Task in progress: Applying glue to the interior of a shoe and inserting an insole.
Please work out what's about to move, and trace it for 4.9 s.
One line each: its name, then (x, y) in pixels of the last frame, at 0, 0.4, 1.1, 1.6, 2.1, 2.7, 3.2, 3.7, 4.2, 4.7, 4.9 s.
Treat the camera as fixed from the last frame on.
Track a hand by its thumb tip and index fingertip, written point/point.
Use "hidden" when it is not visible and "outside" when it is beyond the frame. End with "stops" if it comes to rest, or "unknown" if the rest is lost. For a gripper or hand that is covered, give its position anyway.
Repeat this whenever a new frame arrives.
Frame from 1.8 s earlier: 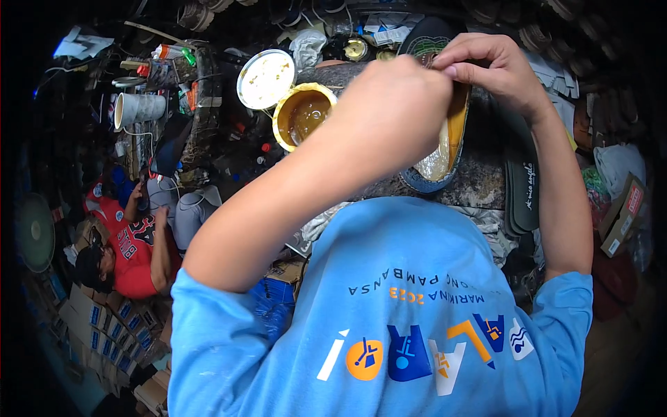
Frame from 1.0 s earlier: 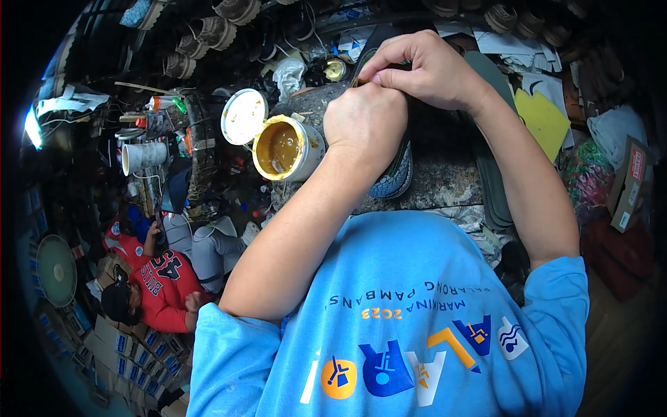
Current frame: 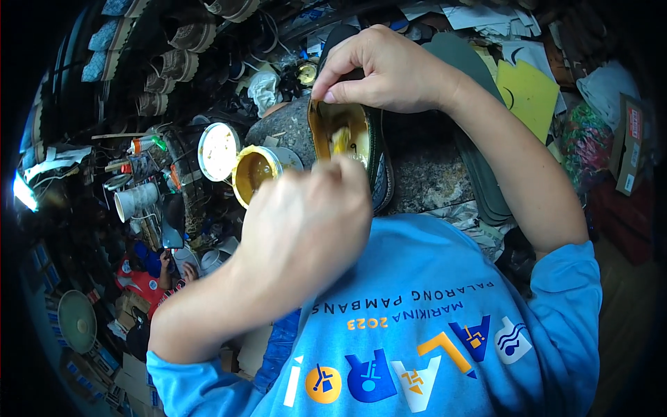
green, brown and black leather shoe: (349, 120) (355, 116) (349, 120) (346, 121) (357, 120) (370, 114) (370, 114) (370, 114) (422, 191) (440, 198) (444, 197)
yellow-handled glue brush: (340, 146) (340, 149) (342, 156) (335, 158) (143, 223) (242, 164) stops
dark green insole with white lettering: (474, 141) (474, 141) (474, 141) (474, 141) (474, 141) (474, 141) (473, 109) (428, 90) (256, 61) (293, 74) (307, 84)
left hand: (334, 200)/(324, 191) (341, 154)/(335, 138) (324, 195)/(329, 171) (337, 213)/(323, 212) (140, 273)/(150, 249) (199, 225)/(198, 218) (329, 131)/(319, 95) (305, 158)/(328, 73) (318, 154)/(315, 135) (355, 179)/(346, 165) (368, 188)/(361, 180)
right hand: (331, 97)/(315, 96) (333, 99)/(320, 96) (337, 97)/(321, 95) (335, 99)/(322, 96) (364, 96)/(343, 99) (478, 170)/(502, 121) (478, 189)/(509, 150) (502, 296)/(562, 99) (408, 217)/(430, 172) (406, 222)/(435, 183) (409, 226)/(434, 181)

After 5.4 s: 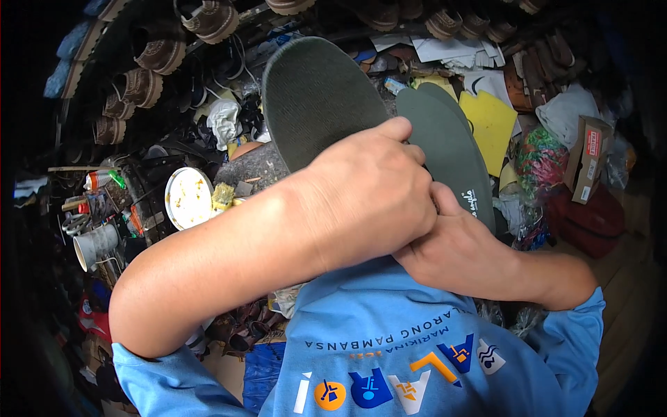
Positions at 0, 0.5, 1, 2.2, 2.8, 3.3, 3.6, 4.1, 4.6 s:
green, brown and black leather shoe: (397, 199) (362, 162) (337, 129) (333, 143) (326, 130) (328, 125) (326, 132) (323, 116) (312, 108)
dark green insole with white lettering: (333, 120) (328, 148) (358, 187) (350, 165) hidden hidden hidden hidden hidden
left hand: (386, 224)/(374, 219) (319, 189)/(312, 174) (322, 201)/(357, 142) (359, 201)/(344, 203) (356, 165)/(348, 147) (353, 126)/(342, 100) (353, 131)/(342, 96) (326, 129)/(318, 91) (306, 120)/(297, 80)
right hand: (407, 247)/(408, 240) (355, 255)/(356, 250) (344, 248)/(339, 233) (337, 244)/(332, 232) (334, 243)/(329, 233) (341, 242)/(338, 235) (336, 252)/(334, 245) (337, 238)/(331, 229) (335, 236)/(326, 230)

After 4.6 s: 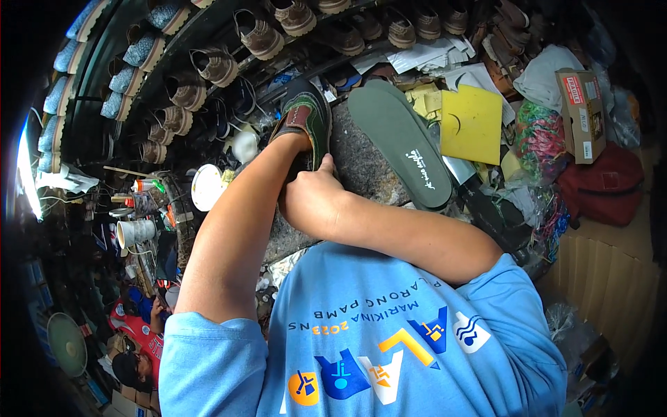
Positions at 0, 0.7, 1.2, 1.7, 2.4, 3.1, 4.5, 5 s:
green, brown and black leather shoe: (305, 127) (305, 129) (305, 134) (307, 144) (296, 142) (314, 139) (307, 143) (301, 145)
dark green insole with white lettering: hidden hidden (311, 167) (310, 164) (298, 162) hidden hidden (314, 167)
left hand: (307, 140)/(296, 109) (310, 136)/(298, 112) (283, 163)/(301, 151) (319, 228)/(316, 219) (319, 222)/(317, 213) (329, 215)/(334, 211) (326, 231)/(326, 222) (286, 216)/(290, 196)
right hand: (306, 210)/(303, 209) (302, 210)/(301, 207) (312, 211)/(317, 205) (334, 190)/(339, 189) (324, 185)/(326, 183) (339, 181)/(348, 177) (332, 186)/(333, 179) (343, 209)/(334, 199)

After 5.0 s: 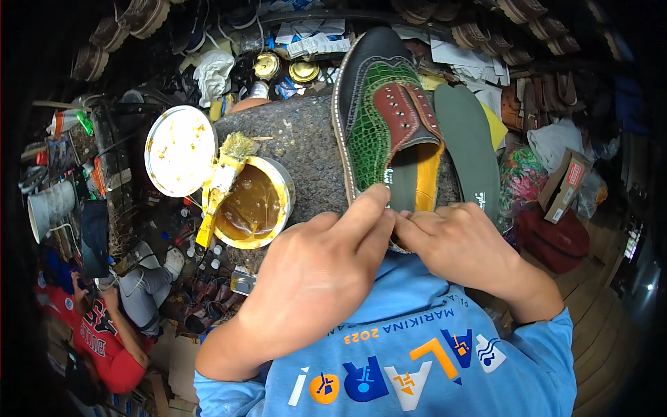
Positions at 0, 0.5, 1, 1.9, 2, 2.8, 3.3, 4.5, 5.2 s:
green, brown and black leather shoe: (388, 136) (380, 118) (380, 123) (368, 110) (368, 108) (381, 140) (386, 143) (390, 146) (384, 148)
yellow-handled glue brush: (219, 193) (219, 193) (219, 193) (219, 193) (219, 193) (219, 193) (199, 210) hidden hidden
dark green insole with white lettering: (401, 179) (366, 154) (365, 156) hidden hidden (374, 176) (387, 191) (391, 182) (384, 182)
left hand: (363, 248)/(380, 225) (326, 204)/(330, 179) (312, 216)/(325, 204) (336, 155)/(330, 153) (335, 156)/(329, 154) (164, 227)/(145, 186) (189, 240)/(168, 209) unknown
right hand: (415, 240)/(403, 222) (378, 231)/(381, 228) (374, 228)/(373, 226) (369, 219)/(364, 217) (366, 219)/(361, 218) (386, 242)/(386, 240) (394, 254)/(397, 247) (415, 131)/(411, 134) (416, 130)/(403, 124)

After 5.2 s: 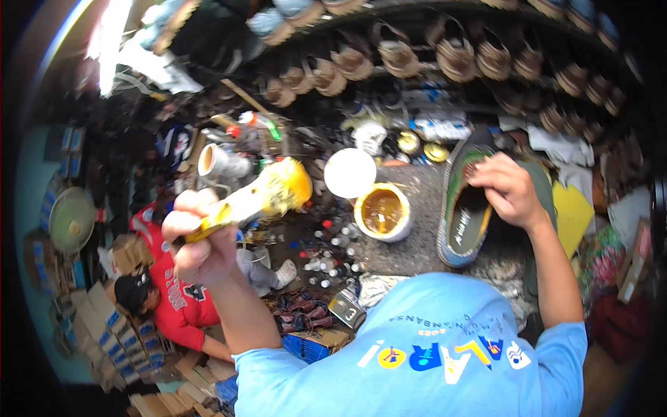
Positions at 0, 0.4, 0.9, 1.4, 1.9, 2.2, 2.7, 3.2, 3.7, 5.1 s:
green, brown and black leather shoe: (468, 198) (479, 202) (472, 198) (477, 193) stops
yellow-handled glue brush: (242, 205) (311, 171) (454, 240) (465, 220) (467, 216) (473, 216) (477, 210) (468, 249) (451, 229) hidden
dark green insole with white lettering: (466, 221) (478, 227) (474, 222) (480, 223) (480, 223) (482, 222) (484, 222) (475, 220) (479, 221) (483, 227)
left hand: (193, 255)/(193, 227) (236, 216)/(248, 199) (434, 264)/(443, 244) (464, 227)/(469, 220) (457, 231)/(463, 225) (456, 234)/(463, 226) (457, 225)/(460, 224) (463, 250)/(467, 248) (460, 224)/(463, 222) (448, 241)/(465, 248)
right hand: (489, 189)/(478, 182) (499, 195)/(490, 193) (487, 193)/(475, 190) stops

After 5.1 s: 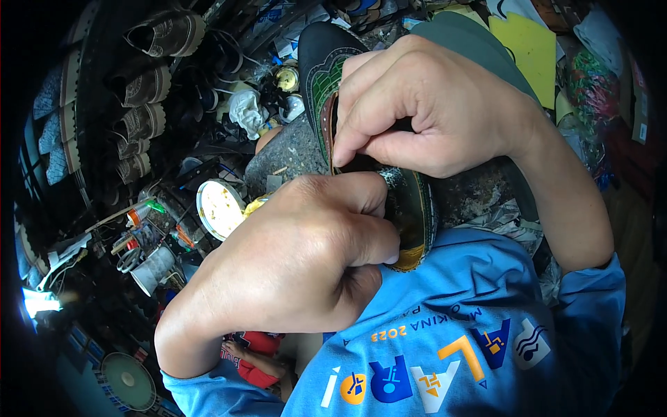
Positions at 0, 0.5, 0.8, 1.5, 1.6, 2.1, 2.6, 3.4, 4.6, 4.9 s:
green, brown and black leather shoe: (365, 151) (371, 149) (364, 152) (365, 154) (365, 153) (368, 151) (365, 152) (360, 154) (378, 158) (377, 155)
yellow-handled glue brush: hidden (362, 205) (376, 219) (378, 215) (377, 212) (372, 221) (383, 242) (360, 209) (377, 208) (355, 196)
left hand: (348, 270)/(384, 259) (354, 269)/(381, 245) (376, 278)/(396, 249) (374, 264)/(393, 245) (380, 264)/(388, 244) (385, 284)/(395, 256) (394, 298)/(401, 272) (373, 233)/(368, 228) (330, 264)/(370, 243) (343, 251)/(374, 226)

